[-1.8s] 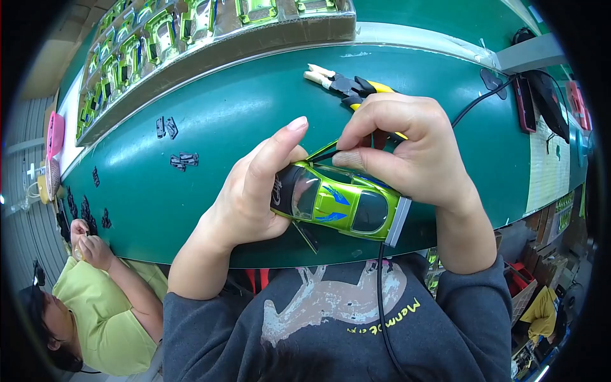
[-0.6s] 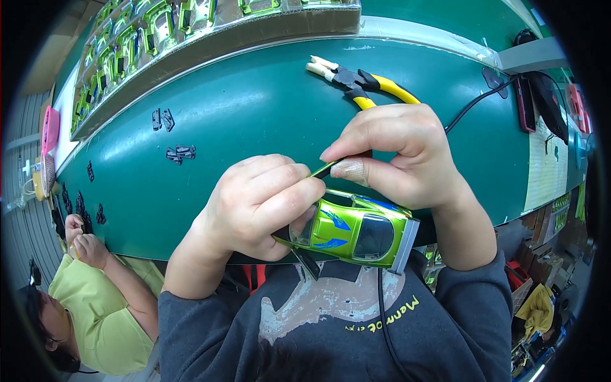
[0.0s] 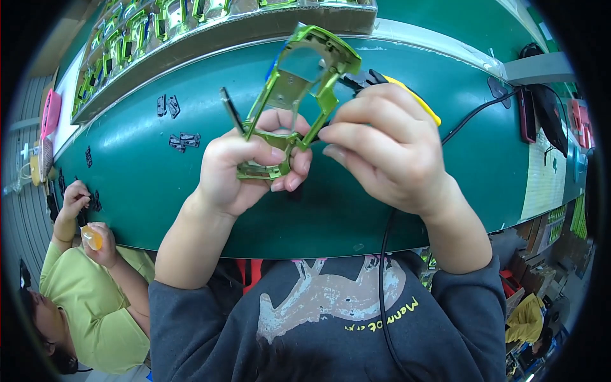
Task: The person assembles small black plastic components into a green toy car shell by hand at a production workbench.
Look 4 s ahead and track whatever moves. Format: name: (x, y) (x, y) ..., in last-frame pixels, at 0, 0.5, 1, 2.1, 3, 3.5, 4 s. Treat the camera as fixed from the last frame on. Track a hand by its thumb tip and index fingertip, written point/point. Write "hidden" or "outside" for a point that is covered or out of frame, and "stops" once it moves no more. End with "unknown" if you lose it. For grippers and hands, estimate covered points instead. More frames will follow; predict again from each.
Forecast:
green toy car shell: (291, 97) (294, 106) (282, 97) (335, 176) (348, 198) (352, 209) (335, 143)
small black plastic door panel: (320, 132) (320, 131) (320, 131) (318, 109) (341, 142) (345, 156) hidden
left hand: (265, 150)/(303, 126) (268, 140)/(306, 133) (255, 125)/(302, 122) (295, 163)/(310, 131) (304, 178)/(333, 141) (311, 183)/(353, 127) (284, 145)/(282, 55)
right hand: (338, 146)/(335, 133) (330, 151)/(327, 137) (340, 133)/(338, 118) (387, 105)/(382, 76) (351, 147)/(348, 131) (357, 157)/(358, 148) (334, 218)/(334, 113)

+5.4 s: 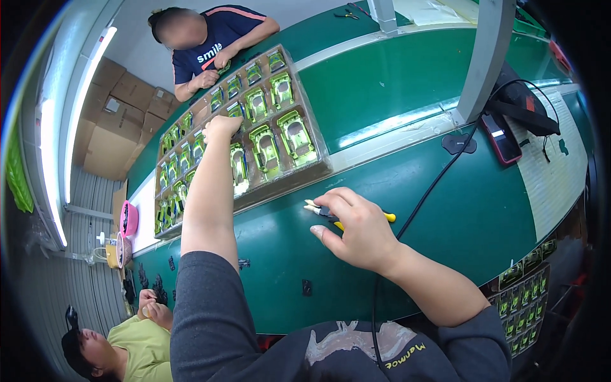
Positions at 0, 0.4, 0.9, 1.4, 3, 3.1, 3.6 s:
green toy car shell: (235, 113) (233, 118) (315, 257) (318, 269) (250, 219) (254, 219) (280, 229)
small black plastic door panel: (306, 287) (306, 287) (306, 287) (306, 287) hidden (312, 287) (305, 241)
left hand: (240, 118)/(218, 123) (237, 118)/(220, 122) (299, 267)/(298, 246) (292, 257)/(297, 235) (244, 233)/(232, 220) (247, 232)/(236, 219) (265, 240)/(257, 225)
right hand: (316, 229)/(319, 206) (317, 231)/(320, 212) (309, 235)/(314, 230) (315, 258)/(322, 252) (326, 287)/(305, 285) (325, 284)/(307, 279) (312, 246)/(312, 239)

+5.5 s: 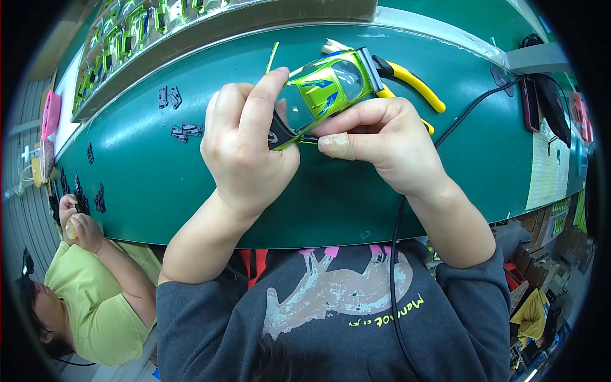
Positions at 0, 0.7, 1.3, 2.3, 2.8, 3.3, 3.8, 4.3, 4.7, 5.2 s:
green toy car shell: (317, 95) (308, 93) (317, 75) (303, 90) (317, 95) (317, 110) (317, 106) (334, 91) (279, 56) (92, 74)
small black plastic door panel: (311, 139) (301, 138) (342, 126) (323, 137) (313, 146) (341, 148) (333, 142) (325, 142) (224, 102) (127, 79)
left hand: (270, 106)/(284, 72) (269, 106)/(274, 71) (301, 130)/(314, 112) (287, 121)/(278, 74) (280, 117)/(285, 67) (283, 127)/(323, 103) (289, 127)/(322, 104) (298, 133)/(301, 67) (241, 101)/(228, 57) (97, 81)/(86, 83)
right hand: (322, 141)/(313, 130) (315, 144)/(315, 137) (336, 129)/(346, 108) (323, 146)/(329, 130) (323, 149)/(327, 142) (355, 129)/(367, 95) (342, 131)/(347, 111) (330, 155)/(338, 135) (312, 135)/(322, 104) (201, 130)/(209, 113)

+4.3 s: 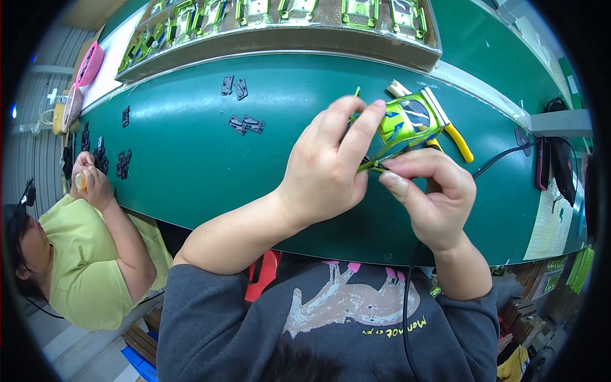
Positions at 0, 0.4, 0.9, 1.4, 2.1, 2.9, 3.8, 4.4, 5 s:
green toy car shell: (396, 126) (358, 83) (177, 33) (266, 32) (378, 182) (392, 202) (391, 225) (364, 109) (363, 116)
small black plastic door panel: (381, 166) (308, 108) (212, 52) (284, 85) (348, 209) (358, 228) (353, 251) (313, 99) (326, 99)
small black plastic door panel: (253, 124) (253, 124) (252, 119) (360, 120) (412, 147) (405, 157) (395, 172) (385, 145) (382, 143)
left hand: (354, 153)/(378, 100) (312, 112)/(313, 69) (183, 41)/(164, 39) (267, 56)/(241, 34) (354, 153)/(373, 116) (367, 188)/(393, 149) (360, 205)/(388, 180) (334, 131)/(369, 133) (337, 128)/(367, 137)
right hand: (382, 178)/(393, 163) (377, 158)/(393, 135) (255, 127)/(267, 113) (366, 121)/(365, 117) (419, 156)/(418, 142) (404, 162)/(419, 155) (402, 174)/(401, 161) (389, 160)/(390, 146) (383, 160)/(383, 151)

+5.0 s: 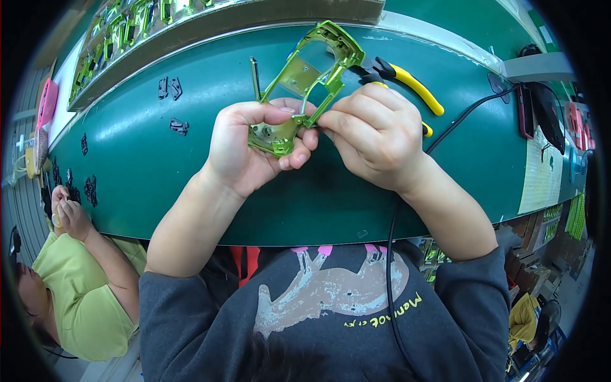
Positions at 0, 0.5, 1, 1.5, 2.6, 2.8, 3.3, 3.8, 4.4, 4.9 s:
green toy car shell: (302, 86) (290, 78) (304, 88) (355, 184) (351, 185) (350, 168) (323, 136) outside outside outside
small black plastic door panel: (256, 77) (238, 76) (257, 77) (320, 218) (310, 216) (316, 206) hidden hidden hidden hidden
small black plastic door panel: (322, 113) (321, 111) (335, 120) (349, 130) (339, 130) (338, 116) hidden hidden hidden hidden
left hand: (274, 106)/(312, 108) (261, 99)/(306, 100) (271, 104)/(315, 113) (317, 167)/(331, 96) (319, 161)/(315, 68) (314, 153)/(305, 56) (293, 143)/(276, 59) outside outside (118, 108)/(116, 112)
right hand: (335, 130)/(331, 120) (340, 119)/(340, 101) (334, 128)/(329, 121) (367, 138)/(364, 106) (355, 133)/(348, 122) (362, 178)/(349, 106) (333, 173)/(329, 102) (373, 108)/(406, 23) (359, 98)/(366, 55) (339, 118)/(340, 93)

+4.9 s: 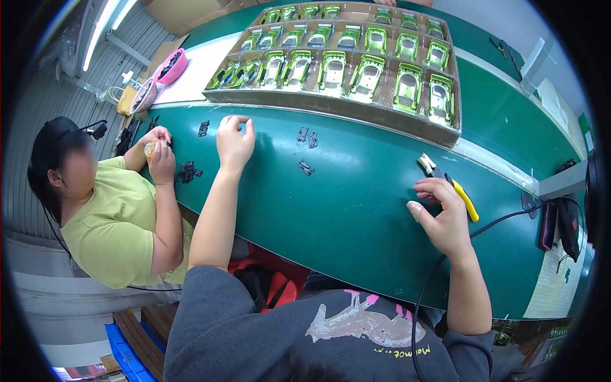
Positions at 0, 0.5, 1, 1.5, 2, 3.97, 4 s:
green toy car shell: (349, 37) (349, 37) (349, 37) (349, 37) (349, 37) (403, 91) (410, 113)
left hand: (250, 122)/(246, 124) (275, 134)/(247, 121) unknown
right hand: (410, 206)/(416, 189) (401, 207)/(404, 197) (402, 207)/(404, 198) (404, 205)/(405, 198) (403, 206)/(404, 198) (410, 188)/(412, 179) (415, 182)/(417, 171)

